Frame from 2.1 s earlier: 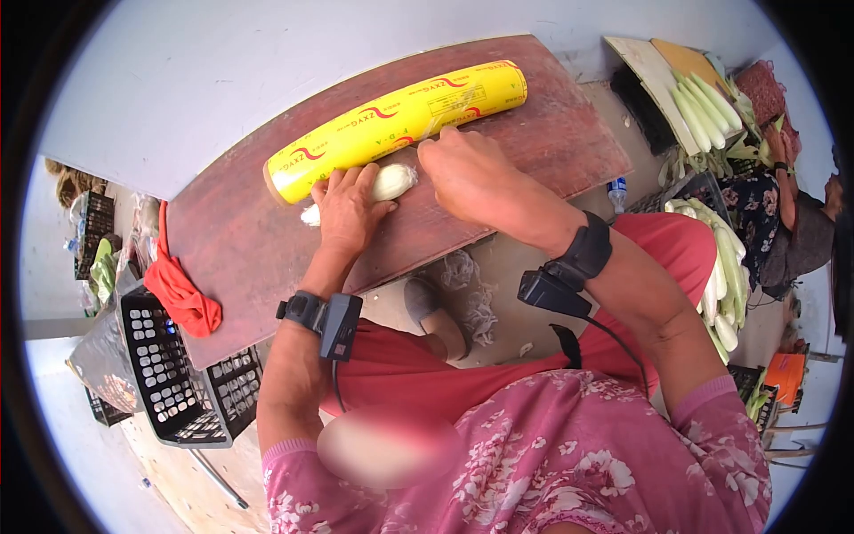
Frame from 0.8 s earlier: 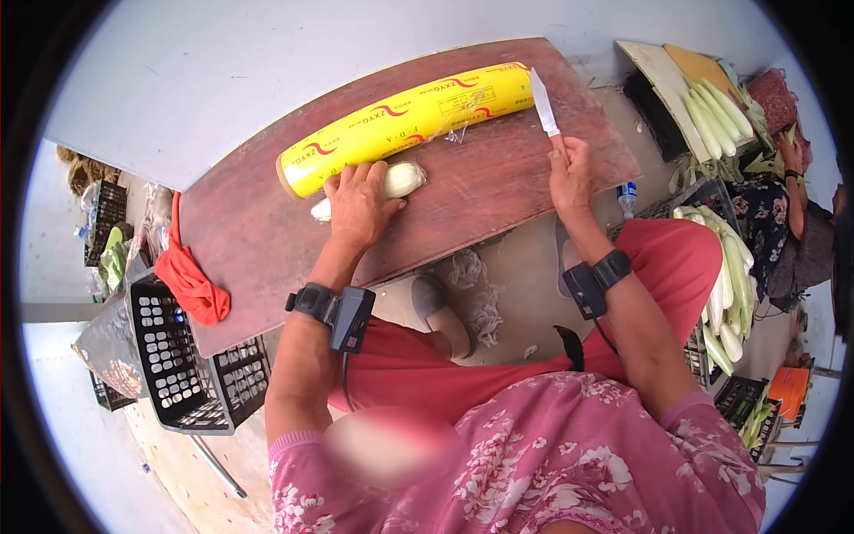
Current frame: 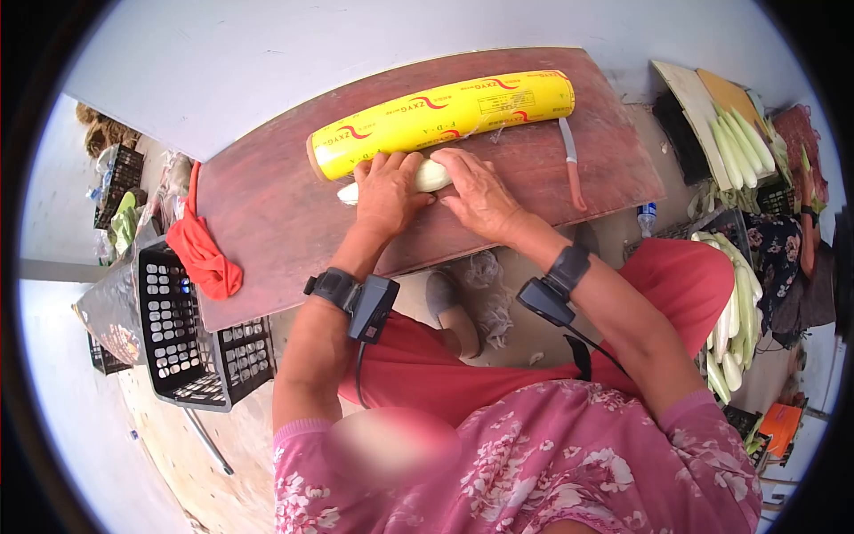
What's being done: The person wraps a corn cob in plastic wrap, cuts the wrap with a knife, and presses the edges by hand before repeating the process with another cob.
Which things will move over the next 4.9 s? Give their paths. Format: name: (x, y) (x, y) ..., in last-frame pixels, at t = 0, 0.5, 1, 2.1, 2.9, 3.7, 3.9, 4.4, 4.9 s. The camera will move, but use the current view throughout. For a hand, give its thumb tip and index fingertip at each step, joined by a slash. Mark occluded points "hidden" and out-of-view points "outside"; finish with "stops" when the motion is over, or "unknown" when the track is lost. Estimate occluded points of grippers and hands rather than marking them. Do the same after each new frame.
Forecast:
left hand: (426, 200)/(420, 159) (414, 200)/(412, 157) (386, 203)/(377, 171) (370, 198)/(354, 179) (369, 198)/(346, 208) (431, 203)/(414, 155) (438, 196)/(418, 152) (438, 193)/(420, 156) (434, 196)/(425, 161)
right hand: (446, 196)/(434, 156) (437, 190)/(424, 158) (435, 189)/(428, 162) (430, 175)/(425, 153) (432, 190)/(426, 165) (436, 185)/(421, 165) (438, 187)/(421, 165) (461, 136)/(439, 112) (454, 119)/(428, 96)

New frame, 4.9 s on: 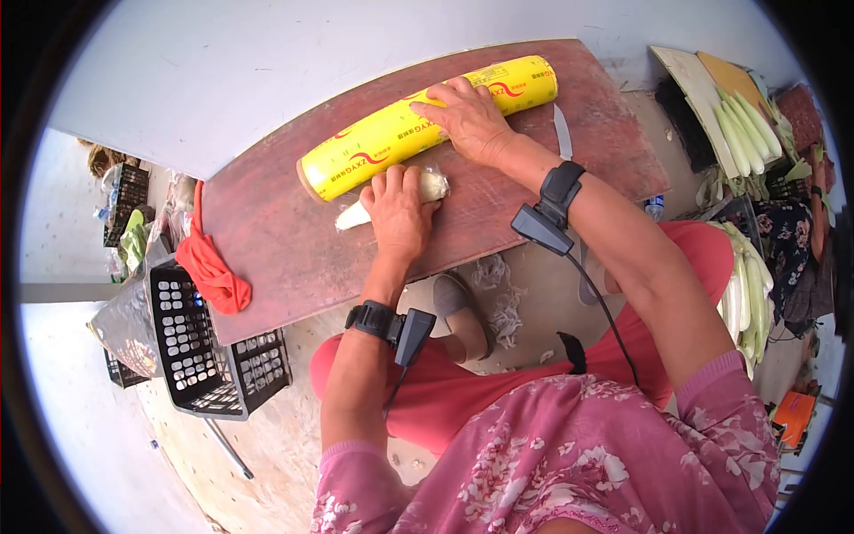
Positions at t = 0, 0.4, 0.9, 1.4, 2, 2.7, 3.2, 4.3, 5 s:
pale corn cob: (392, 199) (391, 203) (390, 201) (388, 203) (384, 204) (385, 204) (385, 204) (389, 204) (405, 218)
knife with pink handle: (566, 152) (566, 152) (564, 159) (591, 144) (399, 162) (379, 169) (380, 170) (527, 133) (555, 152)
left hand: (431, 204)/(418, 170) (426, 208)/(412, 172) (429, 204)/(412, 171) (428, 204)/(410, 173) (428, 204)/(407, 178) (427, 205)/(408, 179) (426, 205)/(408, 178) (424, 210)/(409, 182) (445, 229)/(425, 190)
right hand: (445, 125)/(417, 104) (448, 136)/(422, 110) (553, 183)/(573, 173) (597, 181)/(590, 181) (427, 156)/(422, 158) (402, 153)/(394, 156) (409, 158)/(393, 165) (552, 129)/(539, 133) (566, 154)/(557, 143)

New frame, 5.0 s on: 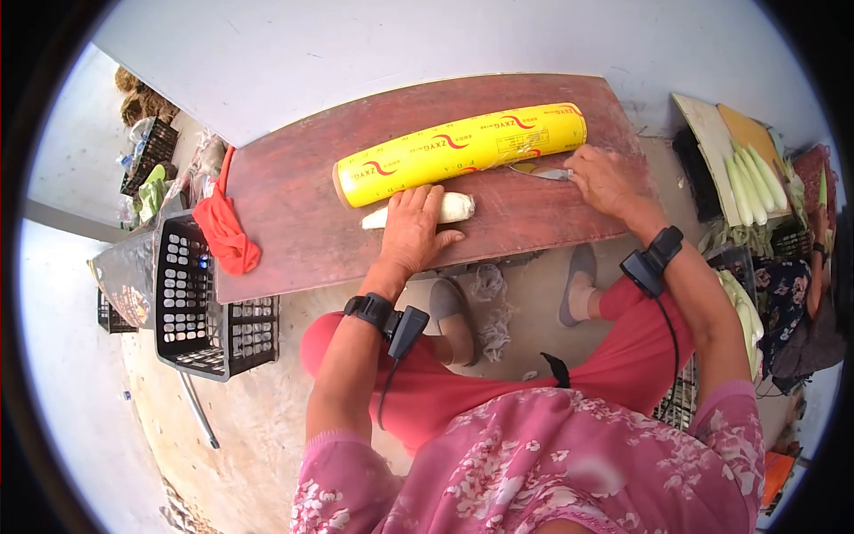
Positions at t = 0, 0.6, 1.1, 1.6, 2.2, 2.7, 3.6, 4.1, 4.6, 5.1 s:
pale corn cob: (419, 211) (423, 231) (495, 243) (533, 223) (552, 177) (553, 162) (549, 161) (544, 159) (535, 177) (556, 181)
knife with pink handle: (563, 175) (581, 176) stops
left hand: (453, 228)/(441, 189) (461, 242)/(442, 212) (524, 218)/(524, 223) (559, 218)/(557, 210) (535, 219)/(524, 179) (508, 192)/(507, 143) (475, 168)/(489, 135) (474, 174)/(486, 136) (488, 171)/(500, 136) (494, 194)/(504, 150)
right hand: (573, 178)/(567, 168) (523, 209)/(506, 182) (529, 241)/(511, 166) (558, 224)/(544, 184) (575, 145)/(568, 149) (638, 112)/(584, 119) (611, 144)/(612, 140) (611, 141)/(616, 142) (628, 136)/(610, 135) (627, 156)/(624, 150)

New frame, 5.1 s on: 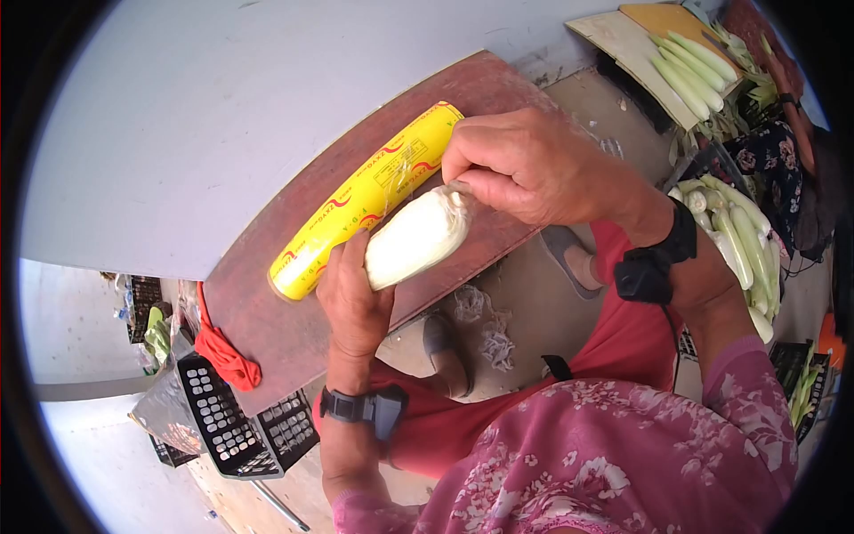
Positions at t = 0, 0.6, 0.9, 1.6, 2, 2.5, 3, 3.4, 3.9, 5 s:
pale corn cob: (416, 239) (403, 229) (399, 232) (415, 246) (411, 247) (411, 248) (407, 258) (393, 269) (411, 275) (415, 264)
left hand: (386, 263)/(362, 229) (422, 275)/(398, 237) (421, 286)/(402, 239) (425, 303)/(415, 259) (424, 318)/(419, 262) (427, 309)/(411, 261) (415, 341)/(426, 289) (400, 356)/(428, 294) (406, 361)/(441, 303) (378, 339)/(451, 289)
right hand: (463, 180)/(460, 172) (458, 168)/(447, 158) (448, 181)/(430, 166) (452, 183)/(457, 176) (451, 160)/(443, 163) (448, 214)/(461, 190) (439, 189)/(439, 178) (444, 229)/(392, 164) (438, 266)/(394, 224) (435, 175)/(426, 181)

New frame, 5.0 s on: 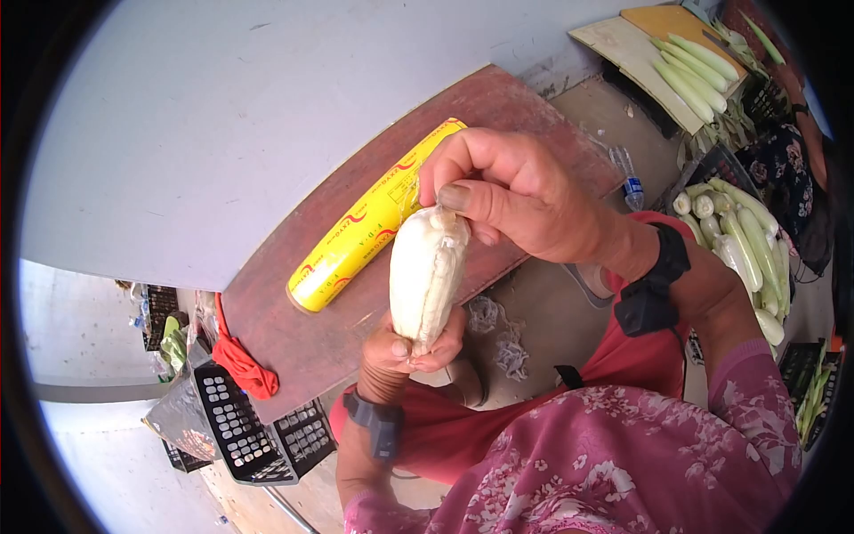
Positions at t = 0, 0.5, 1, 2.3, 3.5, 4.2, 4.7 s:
pale corn cob: (427, 278) (400, 268) (401, 276) (429, 279) (420, 289) (440, 292) (441, 243)
left hand: (393, 347)/(462, 300) (361, 322)/(440, 288) (385, 346)/(443, 300) (406, 349)/(451, 308) (394, 337)/(458, 308) (409, 343)/(478, 321) (481, 303)/(462, 267)
right hand: (442, 197)/(434, 202) (439, 218)/(441, 203) (436, 242)/(432, 202) (460, 209)/(462, 196) (430, 272)/(391, 215) (436, 309)/(391, 254) (410, 209)/(399, 188)

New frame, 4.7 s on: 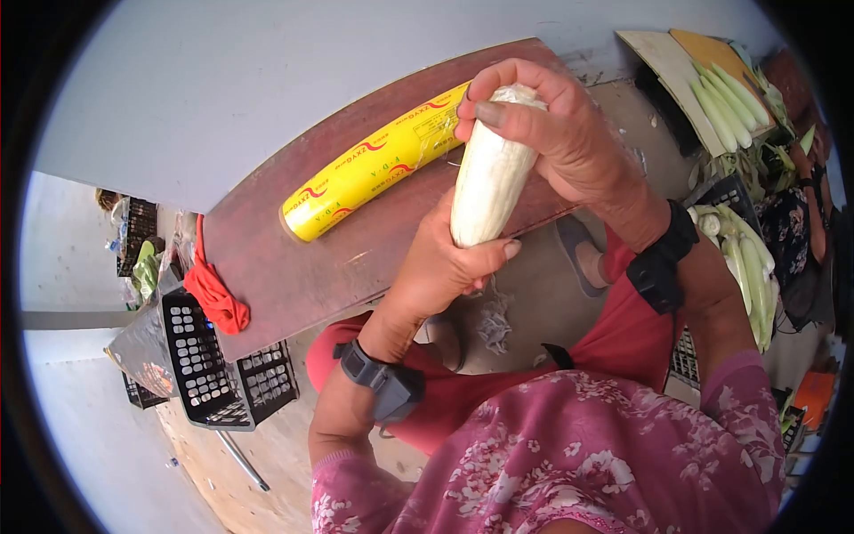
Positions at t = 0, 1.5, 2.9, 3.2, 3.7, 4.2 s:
pale corn cob: (492, 171) (485, 158) (481, 168) (489, 169) (484, 166) (502, 155)
left hand: (514, 247)/(495, 208) (509, 239)/(496, 210) (507, 245)/(493, 204) (493, 247)/(472, 189) (506, 257)/(498, 220) (528, 242)/(525, 222)
right hand: (486, 117)/(467, 99) (536, 31)/(467, 63) (579, 45)/(490, 55) (557, 109)/(565, 86) (561, 49)/(525, 50) (494, 105)/(474, 101)

